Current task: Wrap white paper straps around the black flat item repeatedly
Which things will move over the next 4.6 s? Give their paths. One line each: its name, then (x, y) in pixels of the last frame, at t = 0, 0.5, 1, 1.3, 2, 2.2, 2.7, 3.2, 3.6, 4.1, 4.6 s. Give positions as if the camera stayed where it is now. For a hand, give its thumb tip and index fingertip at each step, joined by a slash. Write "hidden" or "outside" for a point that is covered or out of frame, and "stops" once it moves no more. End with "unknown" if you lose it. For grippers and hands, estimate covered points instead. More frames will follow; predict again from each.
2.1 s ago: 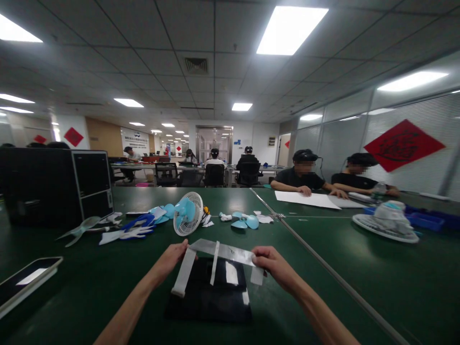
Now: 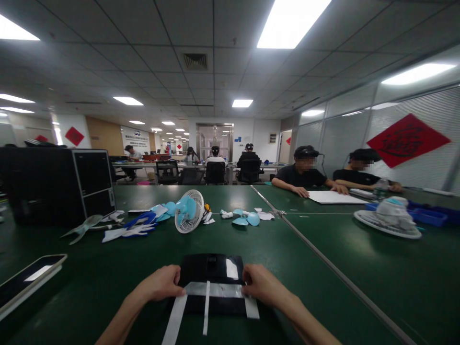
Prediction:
black flat plastic base: (211, 285) (211, 285) (211, 285) (211, 285) (211, 285) (211, 285) (211, 285) (211, 285) (211, 285) (207, 281) (225, 289)
left hand: (183, 292)/(178, 285) (185, 291)/(186, 282) (203, 290)/(211, 291) (203, 286)/(211, 287) (202, 289)/(207, 288) (197, 290)/(200, 290) (184, 291)/(189, 291) (182, 292)/(187, 292) (173, 261)/(170, 266) (163, 262)/(162, 265) (163, 263)/(162, 266)
right hand: (247, 292)/(244, 284) (243, 285)/(241, 280) (242, 281)/(240, 277) (216, 309)/(208, 297) (212, 322)/(201, 295) (218, 308)/(207, 300) (247, 291)/(239, 296) (245, 291)/(240, 294) (240, 278)/(236, 278) (216, 268)/(212, 256) (234, 266)/(236, 262)

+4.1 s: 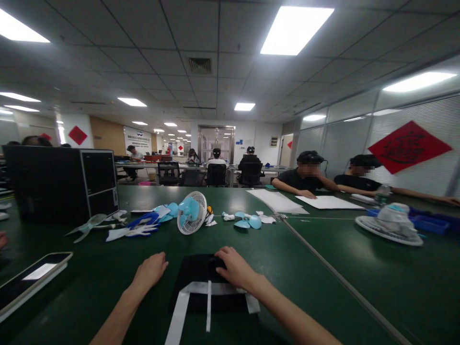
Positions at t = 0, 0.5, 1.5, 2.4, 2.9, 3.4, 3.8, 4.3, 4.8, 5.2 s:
black flat plastic base: (211, 283) (229, 291) (331, 309) (331, 309) (331, 309) (331, 309) (328, 305) (278, 313) (214, 297) (218, 300)
white branched paper strap: (211, 288) (211, 288) (211, 288) (271, 238) (286, 225) (276, 244) stops
left hand: (166, 263)/(165, 266) (166, 263)/(164, 266) (166, 264)/(165, 264) (166, 264)/(166, 264) (166, 264)/(167, 265) (167, 264)/(167, 262) (166, 265)/(166, 264) (173, 260)/(172, 262) (204, 291)/(204, 263) (203, 293)/(202, 264)
right hand: (219, 270)/(215, 258) (236, 269)/(238, 264) (359, 331)/(365, 340) unknown

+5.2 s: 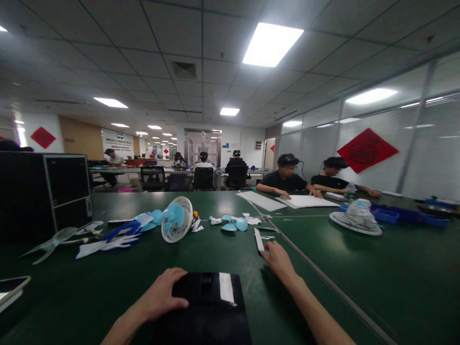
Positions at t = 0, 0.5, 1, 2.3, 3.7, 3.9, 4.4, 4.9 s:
black flat plastic base: (203, 309) (199, 300) (197, 295) stops
white branched paper strap: (259, 241) (260, 242) (270, 226) (196, 293) (196, 298) stops
left hand: (188, 303)/(188, 272) (182, 294)/(180, 269) (181, 289)/(178, 265) (170, 297)/(169, 298) (180, 302)/(194, 300) stops
right hand: (263, 253)/(264, 251) (261, 252)/(264, 253) (277, 238)/(274, 240) (229, 288)/(230, 292) (227, 292)/(226, 292) (217, 298)/(211, 299) outside/(184, 314) (195, 344)/(185, 309)

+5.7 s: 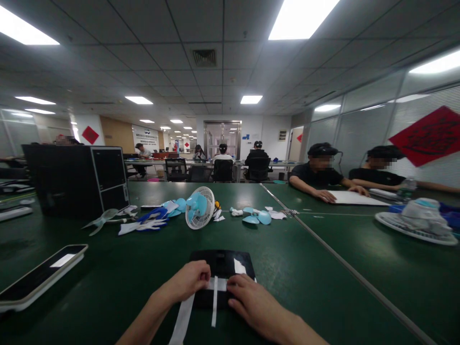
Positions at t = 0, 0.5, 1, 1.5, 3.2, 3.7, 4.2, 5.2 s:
black flat plastic base: (221, 279) (221, 279) (221, 279) (220, 279) (347, 314) stops
white branched paper strap: (217, 284) (218, 284) (218, 284) (218, 284) (218, 284) (218, 284) (321, 276) (282, 242)
left hand: (207, 284)/(209, 284) (197, 284)/(199, 284) (183, 255)/(184, 254) (175, 256)/(171, 250) stops
right hand: (231, 301)/(225, 296) (251, 288)/(244, 295) (249, 274)/(244, 274) (221, 259)/(220, 250) unknown

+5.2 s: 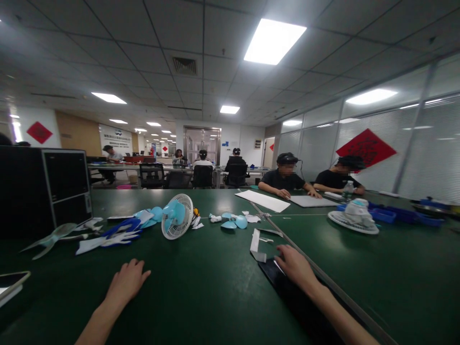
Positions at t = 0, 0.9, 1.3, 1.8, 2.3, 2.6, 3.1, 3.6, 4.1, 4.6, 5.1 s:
black flat plastic base: (299, 302) (259, 316) (202, 308) (207, 302) (198, 296) (198, 296) (196, 293) stops
white branched paper strap: (256, 244) (256, 244) (256, 244) (256, 240) (259, 240) (260, 239) (261, 237) (258, 219) (200, 258) (197, 267) (196, 298)
left hand: (148, 273)/(145, 265) (155, 267)/(151, 256) (192, 306)/(195, 271) (189, 301)/(189, 268) (183, 293)/(184, 265) (180, 292)/(183, 265) (179, 288)/(183, 263) (180, 270)/(179, 255) (166, 245)/(176, 258) (173, 261)/(176, 268) (169, 305)/(164, 310)
right hand: (277, 257)/(277, 255) (283, 306)/(277, 307) (209, 282)/(203, 274) (252, 251)/(256, 246) (259, 251)/(258, 250) (259, 251)/(258, 250) (266, 250)/(263, 250) (264, 228)/(260, 225) (229, 263)/(225, 264) (229, 273)/(224, 272) (229, 295)/(225, 293)

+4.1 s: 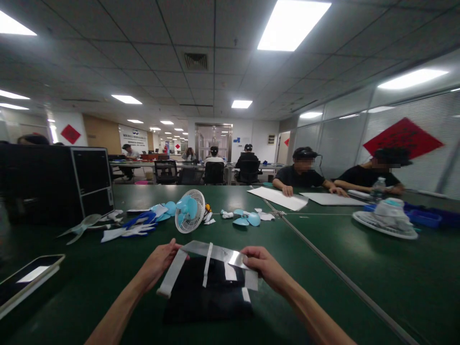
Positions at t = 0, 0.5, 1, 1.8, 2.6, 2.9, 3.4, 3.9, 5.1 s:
white branched paper strap: (213, 253) (210, 262) (209, 292) (209, 292) (204, 293) (205, 292) (205, 291) (207, 292) (209, 292)
left hand: (179, 239)/(189, 252) (186, 255)/(189, 262) (183, 296)/(178, 301) (182, 297)/(190, 292) (194, 295)/(209, 300) (192, 295)/(205, 300) (194, 297)/(206, 295) (193, 296)/(199, 296) (183, 297)/(187, 298)
right hand: (242, 261)/(238, 261) (242, 271)/(237, 269) (242, 293)/(238, 290) (241, 295)/(239, 288) (214, 307)/(203, 302) (214, 325)/(204, 325) (209, 322)/(201, 309) (215, 310)/(207, 304) (243, 294)/(236, 294)

